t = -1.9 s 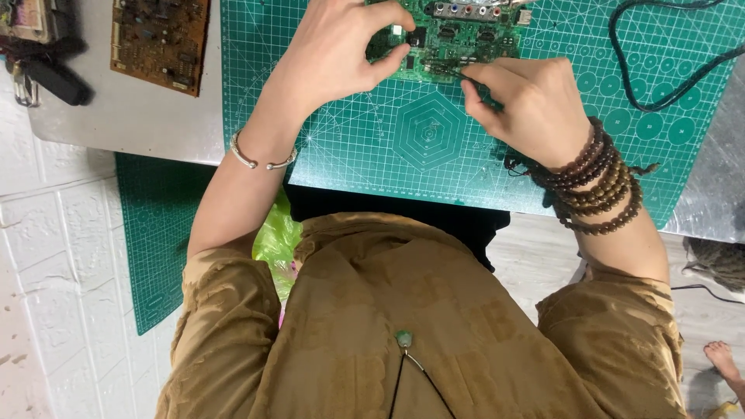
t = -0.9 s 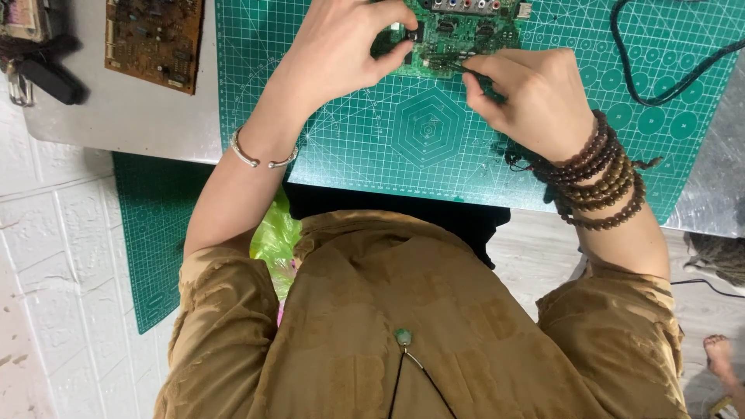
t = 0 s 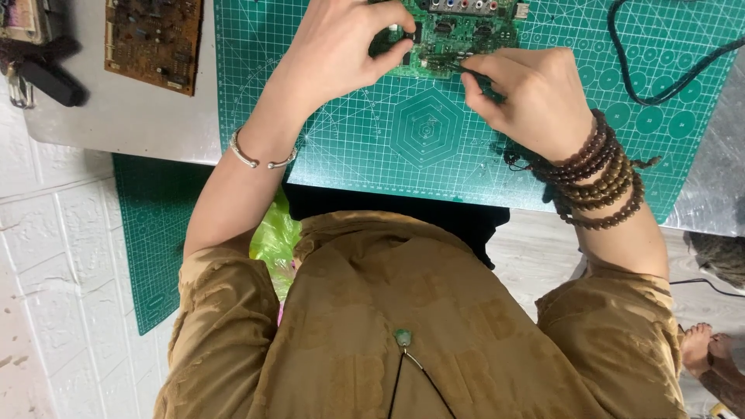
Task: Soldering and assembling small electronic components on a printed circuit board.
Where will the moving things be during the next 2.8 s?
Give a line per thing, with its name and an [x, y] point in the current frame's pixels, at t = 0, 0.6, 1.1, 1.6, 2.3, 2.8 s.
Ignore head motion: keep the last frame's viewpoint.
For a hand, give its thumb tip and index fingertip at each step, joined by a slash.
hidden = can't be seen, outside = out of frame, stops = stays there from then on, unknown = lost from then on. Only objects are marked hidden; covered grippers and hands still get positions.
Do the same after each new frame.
right hand: [462, 73]/[466, 68] [463, 72]/[466, 66] [466, 68]/[468, 61] [467, 59]/[466, 51] stops

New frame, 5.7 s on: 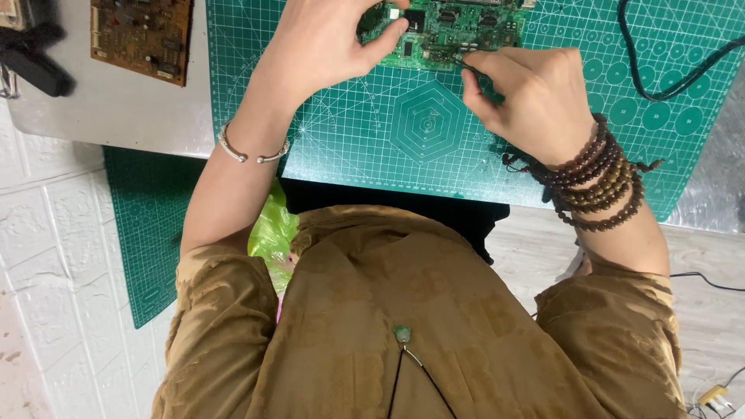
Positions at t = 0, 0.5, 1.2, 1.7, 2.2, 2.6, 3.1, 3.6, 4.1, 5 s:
black tweezers: [469, 66] [469, 65] [469, 36] [465, 36] [465, 36] [464, 36] [465, 37] [464, 36] [465, 37] [488, 36]
left hand: [402, 21]/[395, 7] [402, 20]/[397, 7] [405, 31]/[400, 7] [408, 32]/[402, 12] [409, 32]/[403, 13] [409, 32]/[404, 13] [411, 30]/[403, 22] [410, 30]/[401, 21] [410, 30]/[401, 20] [419, 36]/[414, 16]
right hand: [463, 68]/[466, 65] [464, 67]/[466, 66] [464, 40]/[468, 33] [462, 41]/[466, 33] [462, 40]/[465, 32] [461, 40]/[465, 33] [462, 41]/[464, 34] [463, 42]/[464, 34] [463, 41]/[466, 33] [488, 38]/[492, 31]

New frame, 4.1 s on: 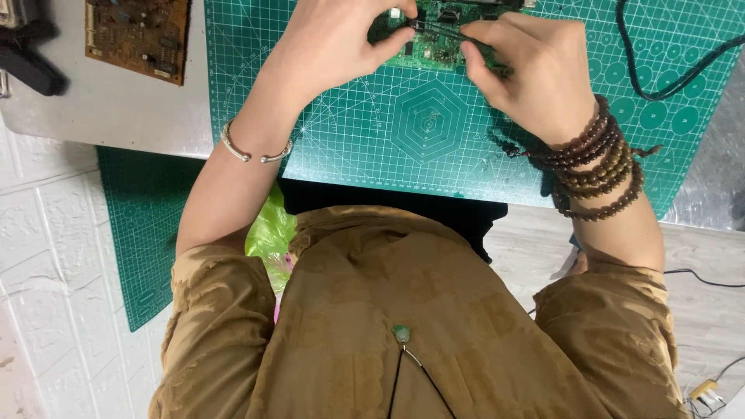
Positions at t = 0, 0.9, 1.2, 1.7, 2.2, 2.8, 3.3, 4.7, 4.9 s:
black tweezers: [464, 37] [487, 36] [493, 30] [493, 26] [498, 26] [483, 33] [483, 27] [476, 24] [473, 27]
tiny black electronic component: hidden [414, 24] [428, 31] hidden hidden [427, 18] [431, 19] [423, 19] [420, 21]
left hand: [409, 30]/[400, 20] [418, 35]/[413, 16] [430, 35]/[425, 18] [437, 35]/[423, 32] outside [426, 24]/[421, 7] [431, 26]/[425, 10] [416, 24]/[413, 13] [413, 26]/[408, 15]
right hand: [462, 41]/[465, 33] [487, 38]/[491, 31] [493, 33]/[496, 25] [493, 31]/[497, 23] [500, 28]/[500, 24] [492, 32]/[487, 36] [493, 26]/[485, 29] [483, 18]/[477, 30] [479, 22]/[475, 30]

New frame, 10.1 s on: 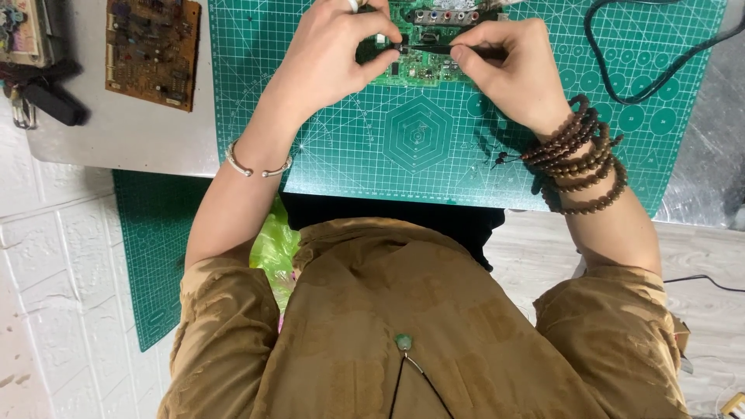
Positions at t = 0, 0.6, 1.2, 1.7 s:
black tweezers: [451, 49] [449, 49] [454, 47] [492, 6]
left hand: [399, 50]/[393, 40] [400, 52]/[394, 39] [395, 51]/[391, 32] [377, 14]/[366, 17]
right hand: [452, 46]/[448, 52] [452, 45]/[447, 50] [456, 44]/[452, 49] [495, 8]/[492, 2]

